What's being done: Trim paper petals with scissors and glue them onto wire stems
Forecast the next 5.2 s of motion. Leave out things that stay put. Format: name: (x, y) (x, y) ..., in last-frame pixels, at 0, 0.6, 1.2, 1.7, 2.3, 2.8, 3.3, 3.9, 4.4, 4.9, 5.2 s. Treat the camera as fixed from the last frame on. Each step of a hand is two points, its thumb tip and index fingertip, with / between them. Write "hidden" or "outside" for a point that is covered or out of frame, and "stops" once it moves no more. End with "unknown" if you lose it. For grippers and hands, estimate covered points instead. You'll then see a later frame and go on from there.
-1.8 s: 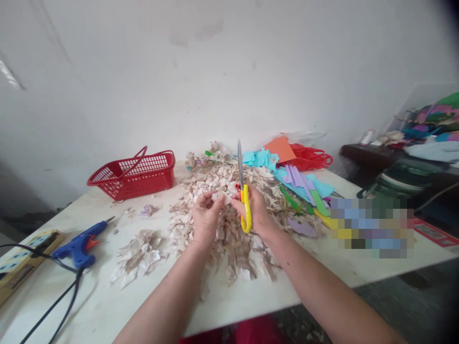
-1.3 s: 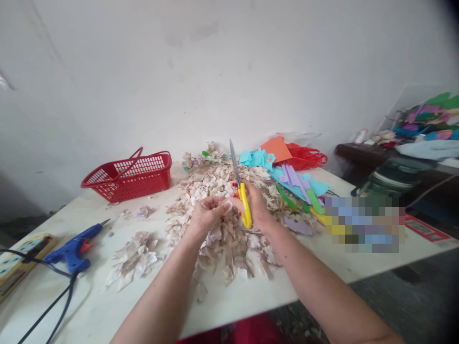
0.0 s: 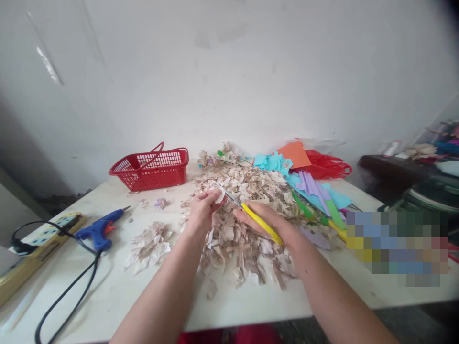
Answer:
scissors with yellow and red handles: (245, 207) (244, 207) (248, 200) (254, 195) (248, 196) (255, 192) (246, 198) (246, 205) stops
beige paper petal piece: (219, 195) (219, 196) (221, 196) (238, 200) (237, 204) (239, 202) (227, 194) (218, 190) stops
left hand: (222, 191)/(219, 194) (221, 192)/(219, 193) (222, 191)/(220, 194) (238, 200)/(235, 196) (238, 202)/(235, 205) (237, 202)/(235, 203) (224, 193)/(222, 194) (215, 191)/(213, 189) stops
right hand: (237, 216)/(249, 219) (236, 216)/(250, 221) (237, 208)/(243, 213) (237, 204)/(243, 196) (241, 210)/(240, 196) (242, 206)/(245, 195) (240, 207)/(247, 209) (237, 214)/(248, 220) (235, 217)/(247, 219) (237, 213)/(250, 218) (235, 215)/(250, 220)

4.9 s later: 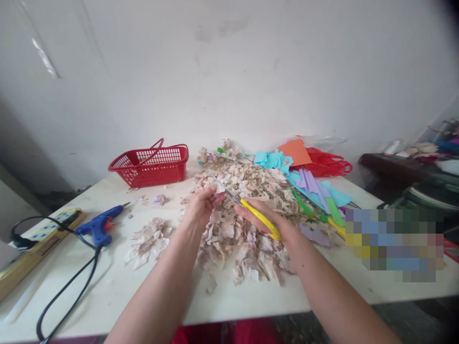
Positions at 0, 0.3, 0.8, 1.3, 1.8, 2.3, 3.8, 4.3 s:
scissors with yellow and red handles: (244, 204) (243, 204) (244, 200) (258, 189) (262, 185) (255, 190) (242, 203) (243, 203)
beige paper petal piece: (219, 188) (218, 189) (218, 189) (235, 195) (239, 196) (237, 205) (218, 191) (220, 191)
left hand: (216, 188)/(215, 187) (215, 189)/(215, 187) (216, 190)/(216, 188) (232, 194)/(231, 194) (238, 201)/(235, 201) (237, 202)/(235, 203) (222, 186)/(221, 191) (222, 186)/(223, 190)
right hand: (237, 209)/(250, 215) (235, 212)/(250, 216) (237, 209)/(250, 212) (241, 198)/(247, 190) (246, 195)/(249, 185) (244, 203)/(244, 190) (233, 214)/(244, 215) (236, 211)/(248, 215)

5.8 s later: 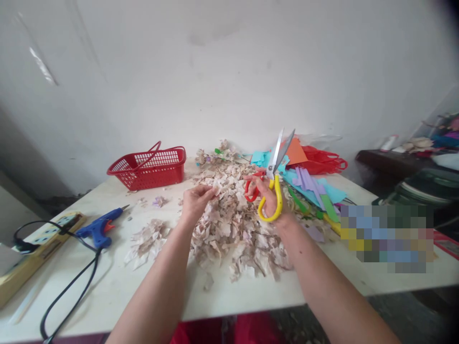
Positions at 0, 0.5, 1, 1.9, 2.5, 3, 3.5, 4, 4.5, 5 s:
scissors with yellow and red handles: (273, 178) (265, 183) (260, 183) (253, 185) (258, 180) (262, 182) (261, 182) (252, 189) (254, 184) (254, 185)
beige paper petal piece: (215, 192) (171, 197) hidden hidden hidden hidden hidden hidden hidden hidden
left hand: (218, 188)/(216, 191) (179, 195)/(177, 197) (144, 222)/(143, 220) (230, 266)/(233, 216) (243, 229)/(241, 203) (241, 199)/(236, 202) (243, 198)/(240, 197) (237, 193)/(232, 203) (239, 195)/(236, 205) (243, 201)/(236, 203)

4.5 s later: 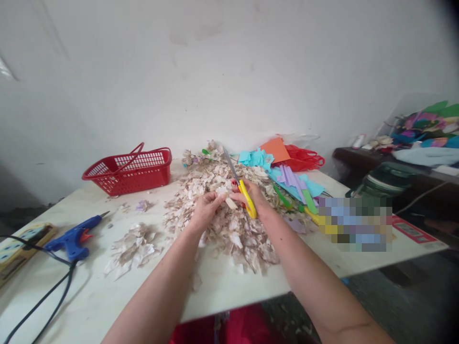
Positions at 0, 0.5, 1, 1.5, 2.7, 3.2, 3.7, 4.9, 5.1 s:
left hand: (226, 195)/(223, 204) (229, 201)/(223, 203) (230, 202)/(224, 206) (234, 199)/(228, 202) (233, 196)/(225, 193) (227, 194)/(226, 197) (222, 193)/(219, 193) (227, 200)/(224, 206) (227, 200)/(223, 204)

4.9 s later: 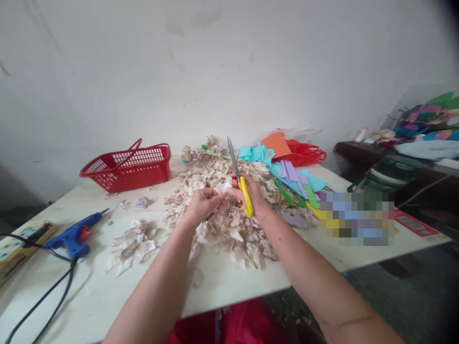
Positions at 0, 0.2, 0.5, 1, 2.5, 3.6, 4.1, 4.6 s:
scissors with yellow and red handles: (240, 180) (237, 181) (238, 180) (240, 179) (236, 183) (239, 180) (228, 187) (227, 195)
beige paper petal piece: (223, 195) (223, 190) (223, 190) (224, 189) (220, 195) (223, 195) (205, 185) (203, 184)
left hand: (228, 195)/(224, 202) (228, 195)/(224, 200) (228, 195)/(224, 199) (225, 194)/(224, 197) (224, 194)/(219, 196) (225, 196)/(220, 197) (200, 181)/(198, 185) (199, 181)/(196, 185)
right hand: (227, 190)/(231, 178) (226, 192)/(229, 182) (228, 191)/(228, 183) (228, 190)/(229, 180) (227, 196)/(226, 182) (226, 190)/(229, 177) (223, 197)/(227, 195) (223, 204)/(230, 203)

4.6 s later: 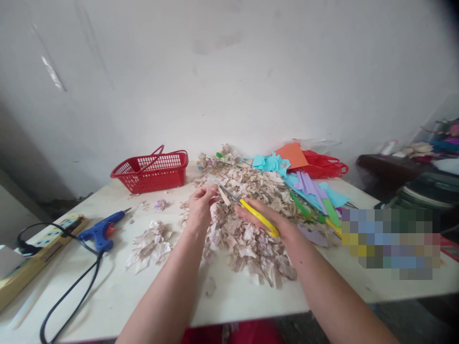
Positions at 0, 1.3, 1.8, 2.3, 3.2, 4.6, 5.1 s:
scissors with yellow and red handles: (243, 204) hidden hidden (244, 198) (256, 191) (261, 189) (264, 189)
beige paper petal piece: (219, 191) (217, 190) (218, 191) (215, 193) (236, 200) (240, 198) (240, 195)
left hand: (216, 188)/(213, 192) (216, 188)/(212, 192) (220, 191)/(216, 193) (217, 188)/(214, 190) (240, 209)/(239, 208) (243, 211)/(238, 187) (236, 198)/(234, 198)

